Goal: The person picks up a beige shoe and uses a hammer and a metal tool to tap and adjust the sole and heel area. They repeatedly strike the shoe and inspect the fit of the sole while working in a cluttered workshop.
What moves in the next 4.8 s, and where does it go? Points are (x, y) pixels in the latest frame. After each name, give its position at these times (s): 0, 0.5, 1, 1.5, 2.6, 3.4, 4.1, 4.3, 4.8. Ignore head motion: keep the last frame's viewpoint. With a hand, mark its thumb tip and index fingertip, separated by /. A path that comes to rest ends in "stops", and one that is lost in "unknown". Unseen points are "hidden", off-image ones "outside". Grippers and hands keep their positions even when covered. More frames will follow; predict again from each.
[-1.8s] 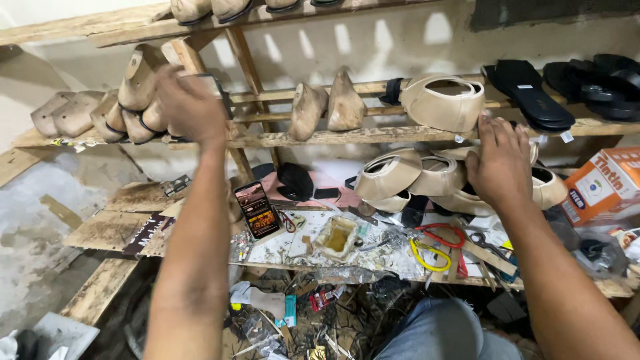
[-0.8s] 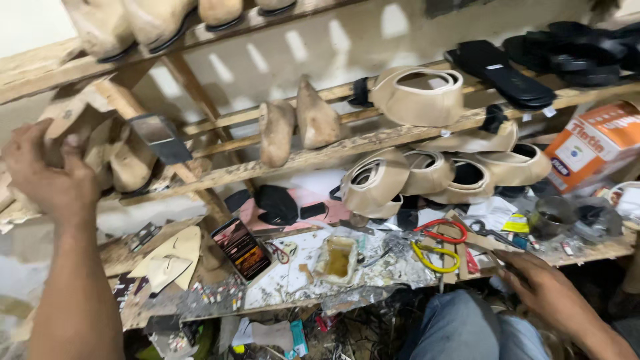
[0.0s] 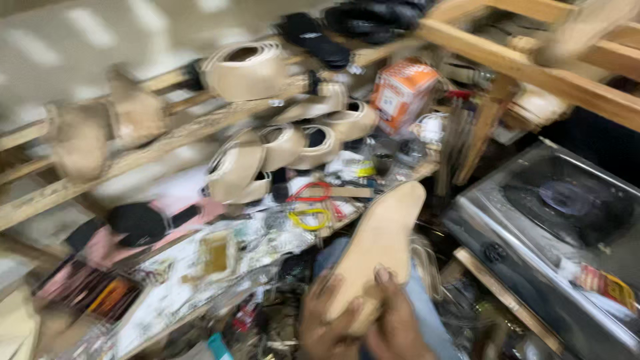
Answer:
wooden shoe last with insole: (377, 250) (586, 193) (498, 238) (418, 274) (382, 280) stops
stack of beige shoe uppers: (236, 168) (236, 168) (236, 168) (236, 168) (233, 166) (344, 224) (309, 239) (281, 244) (308, 263)
beige shoe upper: hidden hidden hidden hidden hidden hidden (389, 216) (394, 195) (158, 158)
left hand: (359, 307)/(355, 284) (403, 295)/(405, 283) (481, 309)/(447, 251) (386, 280)/(392, 266) (241, 183)/(211, 179) (304, 241)/(330, 224) (334, 242)/(337, 222) (262, 241)/(279, 223) (301, 282)/(310, 249)
right hand: (372, 273)/(363, 255) (588, 165)/(569, 173) (531, 236)/(505, 235) (435, 235)/(438, 221) (381, 241)/(377, 222) (389, 223)/(379, 204) (403, 279)/(422, 267) (423, 262)/(441, 248) (248, 182)/(237, 153)

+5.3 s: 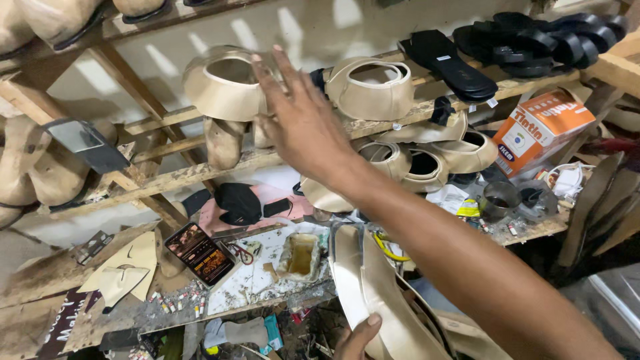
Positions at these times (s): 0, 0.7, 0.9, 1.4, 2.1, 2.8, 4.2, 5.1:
stack of beige shoe uppers: (380, 298) (377, 254) (385, 248) (413, 270) (376, 267) (342, 262) (350, 211) (332, 187)
beige shoe upper: (228, 84) (239, 93) stops
nested beige shoe uppers: (370, 88) (459, 222) (461, 266) (473, 283) (444, 297) (464, 166) (358, 98) (358, 98)
left hand: (379, 318)/(381, 294) (401, 281)/(402, 253) (446, 298)/(443, 266) (454, 327)/(459, 286) (412, 295)/(425, 273) (303, 300)/(325, 281) (342, 219)/(343, 204) (348, 220)/(323, 204)
right hand: (269, 118)/(266, 61) (509, 294)/(515, 279) (512, 329)/(551, 312) (513, 345)/(539, 336) (489, 354)/(509, 351) (581, 194)/(569, 176) outside outside

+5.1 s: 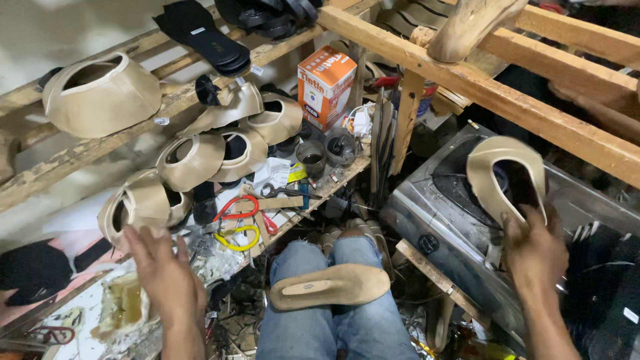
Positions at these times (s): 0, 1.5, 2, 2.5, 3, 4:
wooden shoe last with insole: (330, 286) (330, 286) (337, 303) (342, 301) (340, 291) (262, 276)
beige shoe upper: (507, 182) (346, 298) (349, 303) (350, 294) (356, 279) (253, 276)
left hand: (164, 238)/(131, 230) (288, 318)/(276, 289) (297, 323)/(285, 296) (299, 315)/(290, 297) (286, 303)/(277, 284) (233, 258)/(227, 240)
right hand: (507, 218)/(523, 211) (399, 286)/(394, 277) (407, 286)/(399, 282) (410, 283)/(408, 282) (431, 278)/(431, 270) (328, 238)/(317, 217)

